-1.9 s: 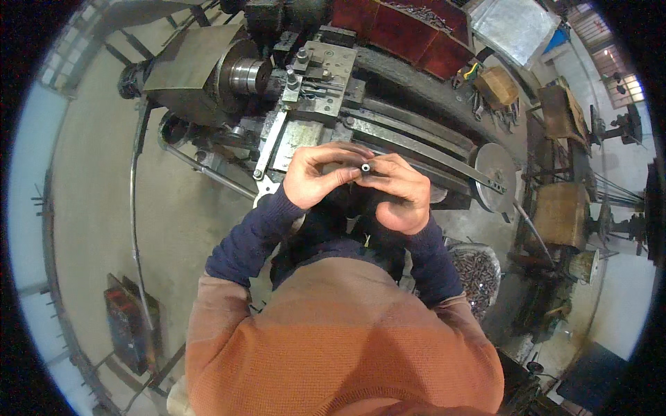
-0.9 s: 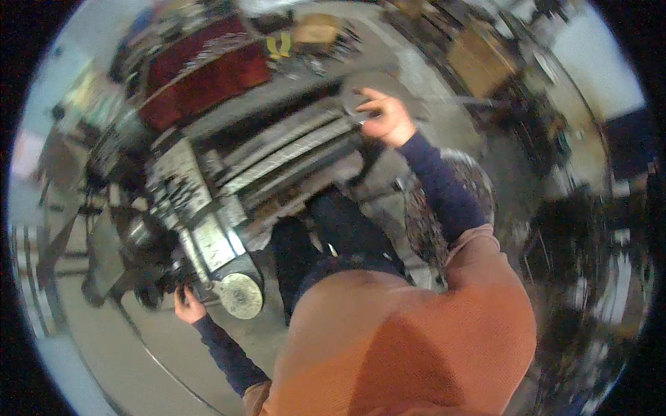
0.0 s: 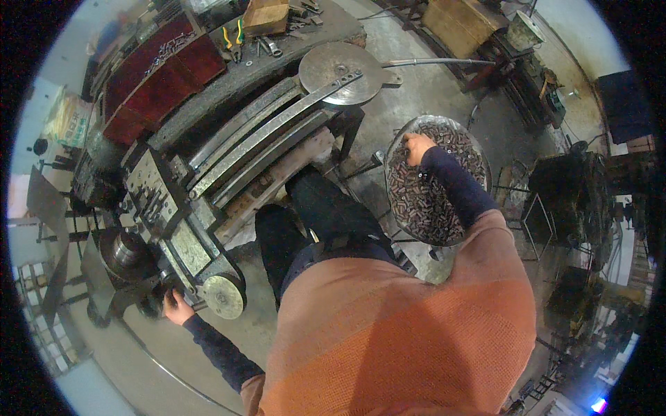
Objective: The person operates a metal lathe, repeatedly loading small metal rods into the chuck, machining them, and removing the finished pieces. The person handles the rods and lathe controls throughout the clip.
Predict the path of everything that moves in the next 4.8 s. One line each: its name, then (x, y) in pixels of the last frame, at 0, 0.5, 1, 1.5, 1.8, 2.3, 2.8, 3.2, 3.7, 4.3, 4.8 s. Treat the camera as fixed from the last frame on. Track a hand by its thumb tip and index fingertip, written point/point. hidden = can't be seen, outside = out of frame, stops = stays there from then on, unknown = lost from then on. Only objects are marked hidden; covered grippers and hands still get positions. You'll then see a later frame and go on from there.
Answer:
small hollow metal rod: (405, 139) (323, 156) (201, 238) (138, 227) (140, 232) (140, 226) (141, 230) hidden hidden hidden hidden
long steel chuck clamping lever: (166, 369) (166, 369) (166, 369) (166, 369) (181, 379) (170, 385) (156, 375) (159, 382) stops
carriage feed lever with large grey disc: (427, 61) (427, 61) (427, 61) (427, 61) (427, 61) (427, 61) (427, 61) (427, 61) (426, 65) (432, 70) (423, 90)
lathe carriage with steel tool block: (154, 196) (154, 196) (154, 196) (154, 196) (154, 196) (154, 196) (154, 196) (154, 196) (177, 170) (172, 171) (172, 172)
left hand: (172, 290)/(168, 290) (177, 277)/(172, 269) (201, 244)/(206, 246) (139, 338)/(131, 334) (190, 388)/(186, 390) (182, 399)/(179, 397) (163, 380)/(161, 380) (151, 356)/(146, 357) (189, 309)/(185, 312) (164, 300)/(168, 304) (166, 301)/(163, 303)
right hand: (411, 157)/(406, 143) (355, 182)/(327, 162) (238, 243)/(206, 248) (149, 224)/(143, 221) (145, 226)/(142, 224) (144, 226)/(141, 223) (145, 228)/(142, 226) (145, 222)/(129, 227) (339, 83)/(325, 72) (443, 80)/(450, 76) (429, 118)/(443, 111)

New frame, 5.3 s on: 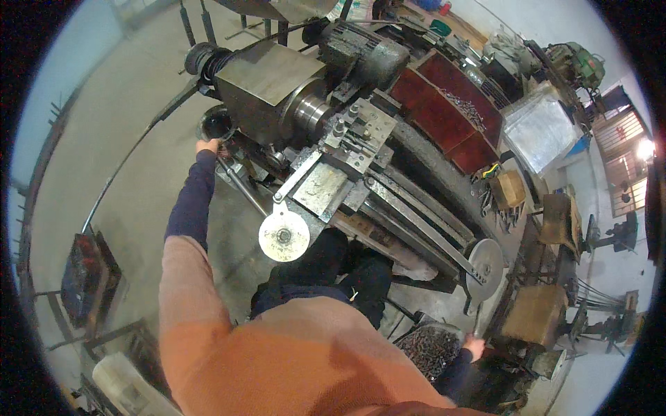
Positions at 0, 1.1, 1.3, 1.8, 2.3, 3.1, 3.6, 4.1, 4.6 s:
small hollow metal rod: hidden hidden hidden hidden hidden (323, 112) (326, 122) (312, 148) (328, 124)
long steel chuck clamping lever: (131, 152) (131, 152) (131, 152) (131, 152) (131, 152) (143, 154) (149, 169) (136, 169) (136, 169)
cross-slide lever with small bright disc: (241, 189) (217, 220) (216, 221) (216, 231) stops
carriage feed lever with large grey disc: (478, 320) (474, 323) (479, 320) (496, 318) (495, 324) stops
lathe carriage with steel tool block: (359, 136) (350, 151) (347, 149) (349, 152) (339, 148) stops
left hand: (217, 141)/(215, 141) (162, 198)/(157, 194) (161, 202)/(158, 200) (165, 190)/(162, 188) (231, 170)/(225, 168) (135, 171)/(128, 174) (153, 188)/(143, 193) (306, 147)/(322, 157) (245, 134)/(246, 124)
right hand: (470, 334)/(476, 343) (462, 337)/(467, 345) (470, 335)/(476, 341) (492, 320)/(501, 321) (468, 323)/(476, 319) (323, 121)/(331, 114) (333, 120)/(336, 116) (321, 182)/(312, 160) (336, 136)/(332, 125)

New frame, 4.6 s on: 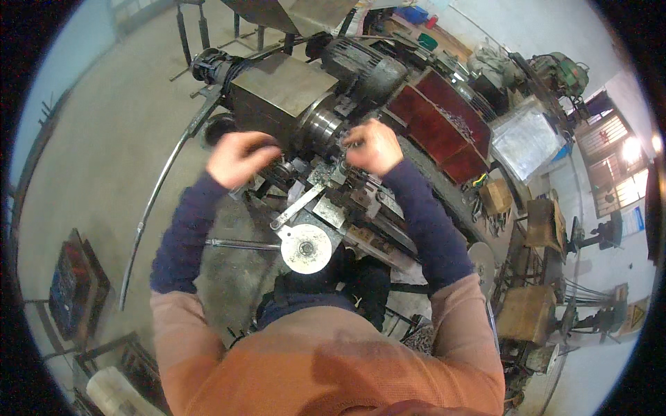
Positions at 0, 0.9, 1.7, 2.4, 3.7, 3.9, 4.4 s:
long steel chuck clamping lever: (160, 182) (134, 155) (143, 132) (134, 159) stops
cross-slide lever with small bright disc: (241, 245) (241, 245) (241, 245) (241, 245) (232, 235) (226, 238) (254, 207)
carriage feed lever with large grey disc: (491, 320) hidden (482, 289) (489, 312) (471, 319) (481, 313) (473, 314)
lathe carriage with steel tool block: (359, 177) (359, 177) (368, 170) (355, 173) (360, 166) (356, 166) (364, 158)
left hand: (274, 151)/(273, 140) (116, 175)/(116, 172) (136, 139)/(137, 131) (194, 184)/(192, 175) (163, 206)/(161, 202) (173, 213)/(171, 212) (222, 160)/(225, 162)
right hand: (354, 155)/(348, 144) (342, 143)/(346, 140) (487, 251)/(487, 240) (488, 314)/(496, 307) (460, 340)/(464, 342) (472, 333)/(478, 336) (466, 339)/(470, 344)

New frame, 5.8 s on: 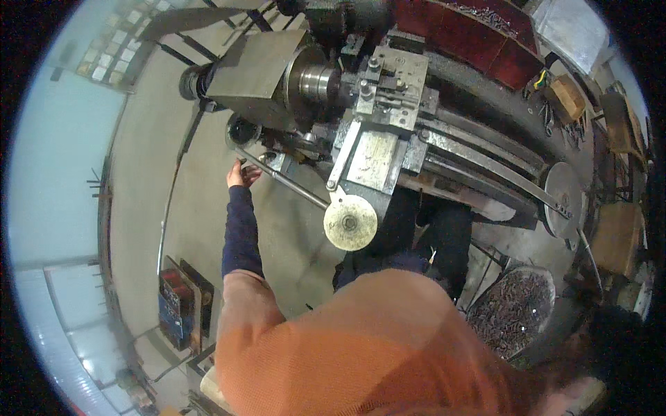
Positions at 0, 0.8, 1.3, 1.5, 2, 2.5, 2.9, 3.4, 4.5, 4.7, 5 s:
small hollow metal rod: hidden hidden hidden hidden (333, 85) (390, 166) (459, 215) (458, 203) (483, 145) hidden hidden
long steel chuck clamping lever: (173, 182) (173, 182) (173, 182) (173, 182) (181, 194) stops
left hand: (239, 159)/(245, 159) (276, 160)/(269, 164) (264, 182)/(259, 176) (200, 170)/(194, 164) (180, 217)/(176, 226) (232, 216)/(229, 202) (445, 222)/(459, 208) (450, 212)/(455, 197) (405, 198)/(410, 186) (365, 185)/(371, 175) (334, 190)/(336, 183)
right hand: (570, 299)/(585, 289) (621, 293)/(637, 258) unknown

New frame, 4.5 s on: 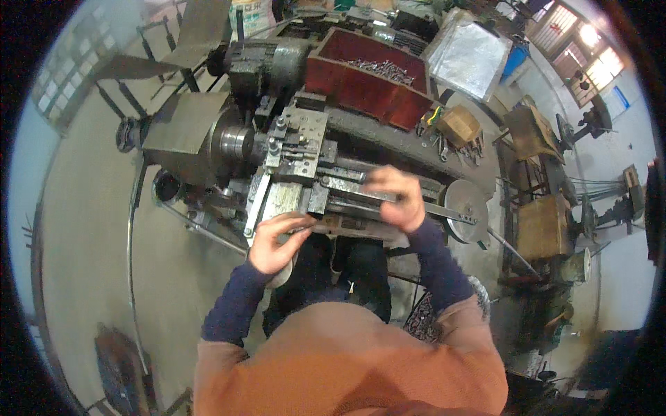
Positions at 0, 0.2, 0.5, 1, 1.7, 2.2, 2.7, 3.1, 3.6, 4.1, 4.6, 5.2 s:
small hollow metal rod: hidden hidden hidden hidden (461, 307) (436, 293) (394, 268) (340, 234) (322, 233) (270, 195) (260, 137) (269, 141)
long steel chuck clamping lever: (130, 234) (130, 234) (130, 234) (130, 234) (130, 234) (130, 234) (130, 234) (130, 234) (130, 234) (130, 234) (129, 251) (102, 240)
left hand: (306, 231)/(310, 222) (274, 225)/(278, 216) (252, 232)/(254, 226) (247, 230)/(247, 220) (216, 196)/(212, 190) (216, 203)/(213, 198) (234, 218)/(230, 208) (329, 234)/(321, 231) (321, 237)/(317, 234) (252, 214)/(250, 206) (130, 277)/(119, 266) (100, 259)/(100, 258)
right hand: (379, 205)/(369, 185) (403, 102)/(403, 79) (451, 254)/(453, 201) unknown

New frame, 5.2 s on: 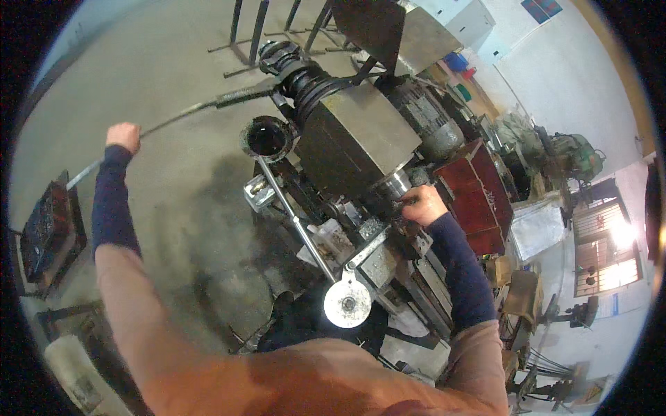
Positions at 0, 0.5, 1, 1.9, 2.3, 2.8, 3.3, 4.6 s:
cross-slide lever with small bright disc: (304, 235) (304, 235) (304, 235) (290, 237) (287, 234) (264, 215) (238, 257) (232, 257)
carriage feed lever with large grey disc: hidden hidden (476, 378) (445, 374) (443, 374) (448, 372) (445, 375) (463, 375)
lathe carriage with steel tool block: (418, 235) (418, 235) (403, 214) (403, 207) (402, 209) (394, 201) (387, 216) (367, 214)
left hand: (135, 140)/(135, 139) (214, 150)/(213, 142) (239, 182)/(239, 175) (264, 165)/(257, 160) (265, 167)/(259, 161) (245, 154)/(241, 152) (187, 217)/(189, 221) (217, 182)/(212, 168)
right hand: (405, 208)/(402, 198) (406, 213)/(405, 198) (467, 337)/(473, 327) (438, 385)/(442, 389) (438, 386)/(441, 389) (449, 379)/(453, 383) (446, 384)/(448, 389) (457, 372)/(470, 370)

